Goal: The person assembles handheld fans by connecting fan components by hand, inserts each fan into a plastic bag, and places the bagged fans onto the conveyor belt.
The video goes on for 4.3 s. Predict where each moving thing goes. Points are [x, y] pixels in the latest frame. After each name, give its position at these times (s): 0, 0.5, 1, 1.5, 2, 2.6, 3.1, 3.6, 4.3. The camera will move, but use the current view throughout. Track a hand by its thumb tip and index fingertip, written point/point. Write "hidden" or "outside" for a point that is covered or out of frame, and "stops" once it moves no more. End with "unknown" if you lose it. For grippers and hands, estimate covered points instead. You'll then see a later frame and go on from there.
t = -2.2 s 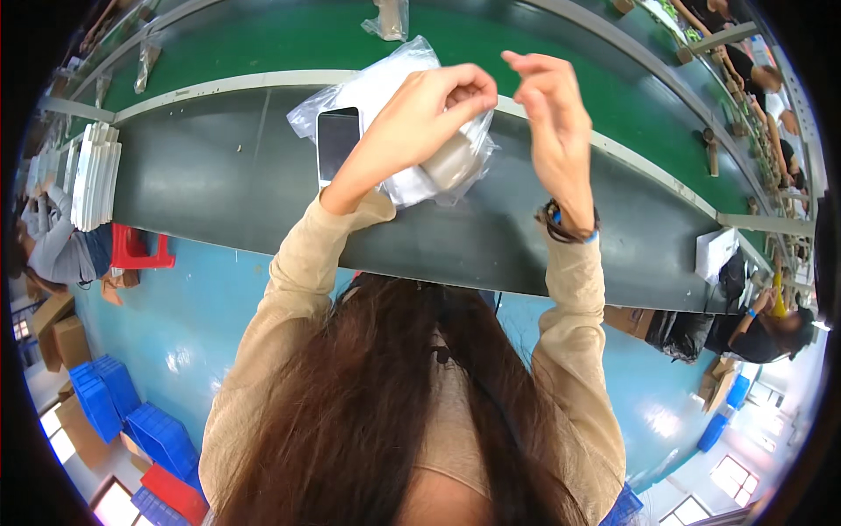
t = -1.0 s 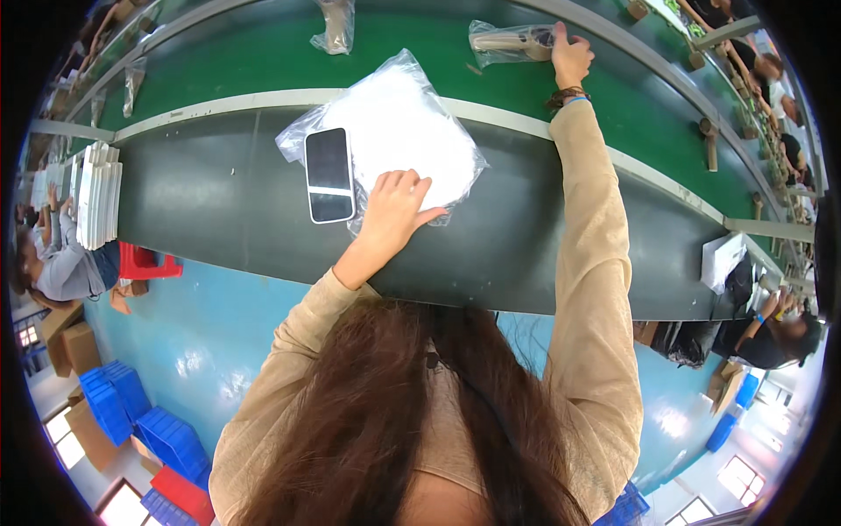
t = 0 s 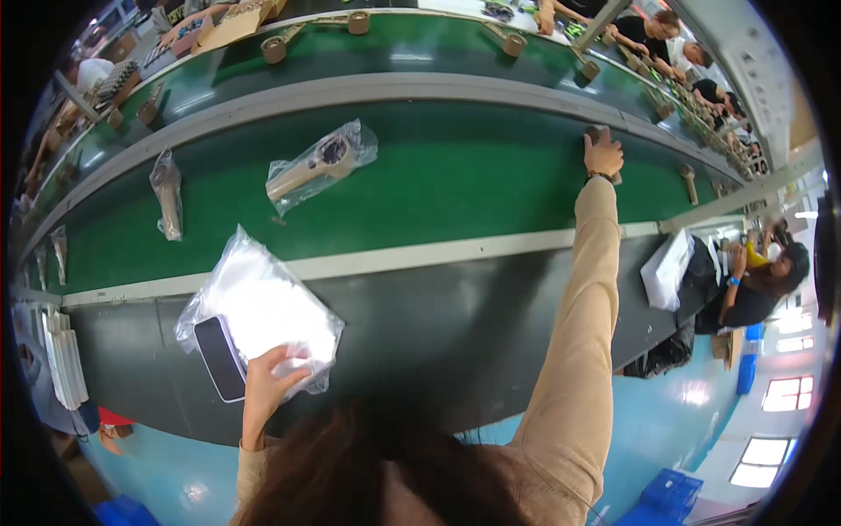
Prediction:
beige handheld fan: [602, 142] [624, 170] [488, 303] [340, 474] [398, 420] [304, 436] [285, 437] [304, 423] [265, 408]
clear plastic bag: hidden hidden hidden [296, 332] [321, 325] [301, 348] [279, 366] [282, 372] [286, 377]
left hand: [306, 368]/[301, 358] [318, 350]/[316, 346] [318, 328]/[315, 320] [332, 341]/[328, 331] [359, 340]/[358, 332] [323, 347]/[327, 341] [285, 354]/[294, 349] [290, 358]/[298, 354] [284, 356]/[284, 349]
right hand: [587, 136]/[606, 131] [602, 147]/[612, 137] [579, 258]/[572, 209] [422, 411]/[464, 364] [452, 396]/[478, 360] [365, 388]/[374, 346] [383, 389]/[406, 334] [386, 394]/[420, 349] [314, 364]/[311, 324]

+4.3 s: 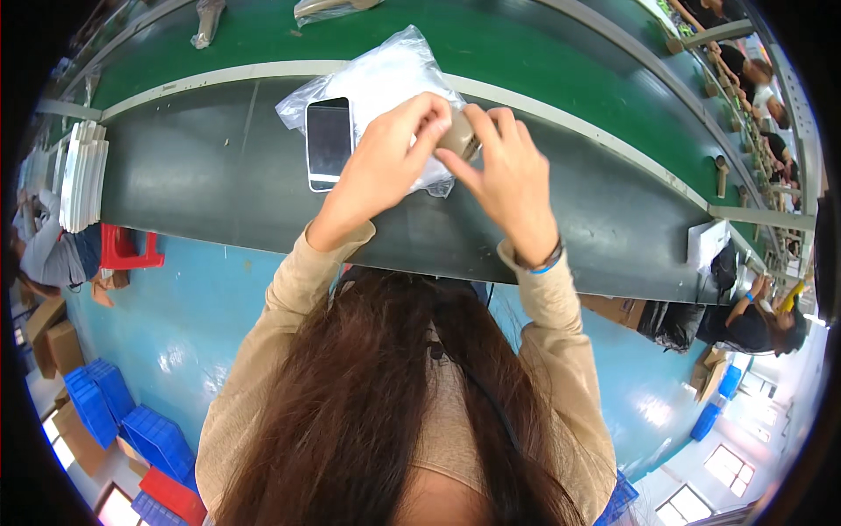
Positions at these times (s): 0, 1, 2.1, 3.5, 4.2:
beige handheld fan: [456, 133] [485, 114] [516, 19] stops
beige handheld fan: [721, 174] [721, 174] [721, 174] [721, 174] [693, 142]
clear plastic bag: [440, 142] [482, 121] [516, 22] stops
left hand: [446, 122]/[441, 120] [501, 58]/[500, 61] [428, 177]/[428, 167] [419, 163]/[419, 154] [405, 166]/[407, 158]
right hand: [452, 152]/[473, 110] [530, 73]/[527, 67] [576, 53]/[576, 47] [559, 138]/[551, 138] [690, 140]/[693, 129]

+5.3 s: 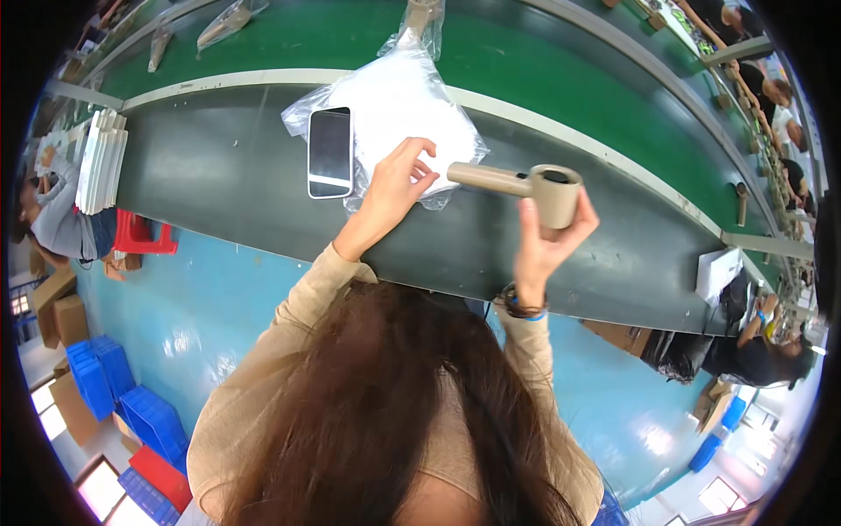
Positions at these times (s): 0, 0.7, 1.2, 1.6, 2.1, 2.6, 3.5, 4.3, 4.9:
beige handheld fan: [532, 188] [465, 176] [408, 140] [394, 104] [462, 73] [535, 46] [506, 24] stops
clear plastic bag: hidden [416, 145] [402, 141] [406, 128] [468, 73] [531, 54] [498, 27] stops
left hand: [435, 175]/[434, 155] [415, 156]/[415, 149] [421, 110]/[424, 106] [396, 80]/[394, 71] [418, 58]/[409, 34] [428, 183]/[426, 164] [424, 164]/[419, 158] [413, 161]/[410, 153] [402, 171]/[403, 153]
right hand: [533, 200]/[581, 187] [461, 200]/[520, 183] [425, 167]/[438, 125] [457, 145]/[463, 109] [528, 46]/[521, 54] [549, 14]/[556, 19] [588, 159]/[581, 158] [593, 164]/[582, 164] [617, 161]/[608, 164]

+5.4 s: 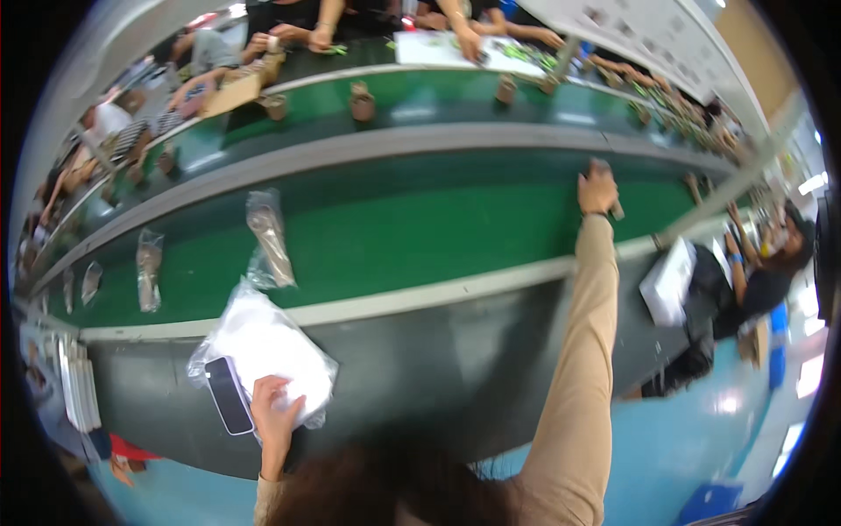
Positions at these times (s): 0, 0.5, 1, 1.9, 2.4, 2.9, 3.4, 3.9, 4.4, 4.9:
beige handheld fan: [606, 184] [605, 188] [490, 248] [210, 462] [182, 451] [189, 423] [185, 423] [199, 427] [191, 441] [216, 427]
clear plastic bag: hidden hidden hidden [246, 400] [232, 410] [244, 407] [243, 413] [255, 415] [239, 423] [258, 427]
left hand: [299, 400]/[284, 384] [296, 395]/[294, 382] [291, 368]/[292, 351] [277, 381]/[267, 359] [244, 364]/[232, 344] [231, 343]/[225, 337] [223, 348]/[215, 337] [236, 345]/[229, 335] [239, 355]/[234, 339] [248, 351]/[245, 338]
right hand: [578, 174]/[591, 156] [588, 171]/[595, 161] [538, 234]/[538, 216] [310, 406]/[318, 365] [264, 400]/[252, 357] [274, 385]/[265, 331] [268, 382]/[264, 340] [280, 381]/[285, 360] [286, 386]/[281, 384] [294, 392]/[292, 387]

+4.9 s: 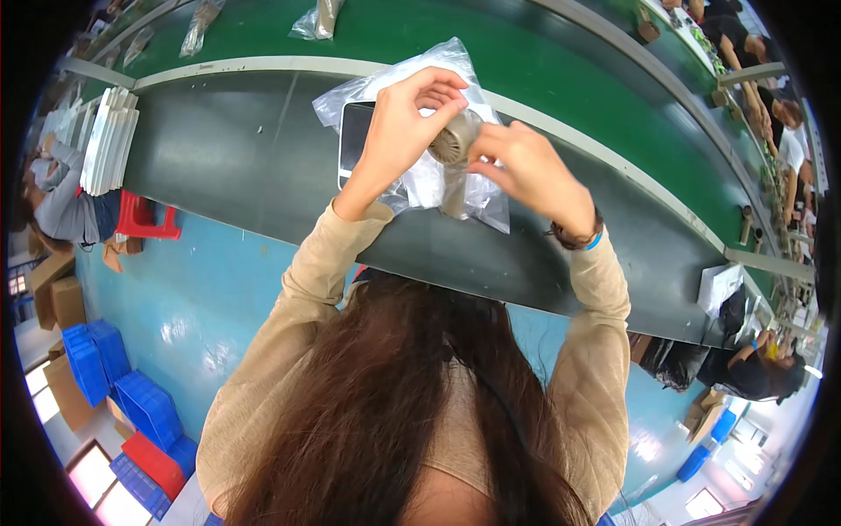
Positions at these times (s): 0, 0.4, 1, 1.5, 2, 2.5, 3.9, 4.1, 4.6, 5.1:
beige handheld fan: [453, 147] [478, 153] [563, 81] [573, 63] [536, 57] stops
clear plastic bag: [468, 176] [485, 163] [563, 81] [571, 67] [535, 59] stops
left hand: [462, 101]/[461, 87] [459, 111]/[458, 94] [457, 141]/[461, 124] [463, 183]/[459, 160] [462, 192]/[461, 167] [445, 175]/[455, 160] [452, 171]/[453, 151] [460, 158]/[453, 136] [442, 138]/[448, 134] [465, 158]/[447, 158]
right hand: [475, 166]/[477, 159] [493, 134]/[498, 134] [599, 38]/[599, 44] [596, 32]/[604, 39] [594, 135]/[588, 130] [588, 155]/[575, 152] [579, 154]/[565, 158] [577, 154]/[563, 157] stops

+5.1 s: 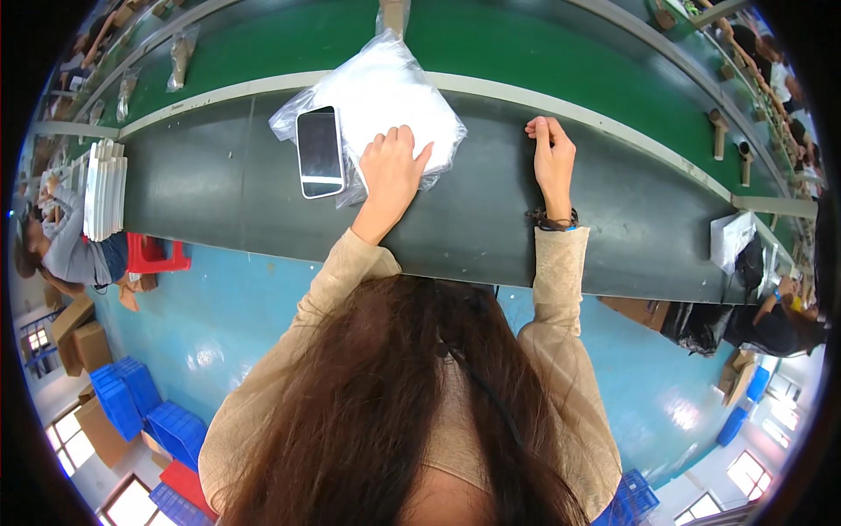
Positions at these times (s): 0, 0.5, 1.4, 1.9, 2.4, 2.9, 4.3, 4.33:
clear plastic bag: hidden [409, 133] [429, 155] [410, 162] [428, 123] [404, 139] [444, 138] [444, 137]
left hand: [427, 144]/[408, 148] [403, 178]/[406, 160] [410, 160]/[400, 123] [325, 149]/[312, 128] [424, 133]/[408, 87] [349, 125]/[343, 105] [432, 165]/[442, 156] [433, 166]/[443, 154]
right hand: [541, 118]/[531, 125] [532, 123]/[528, 120] [461, 134]/[455, 133] [443, 101]/[448, 103] [451, 105]/[444, 109] [436, 119]/[409, 113] [662, 90]/[669, 84] [664, 87]/[673, 80]

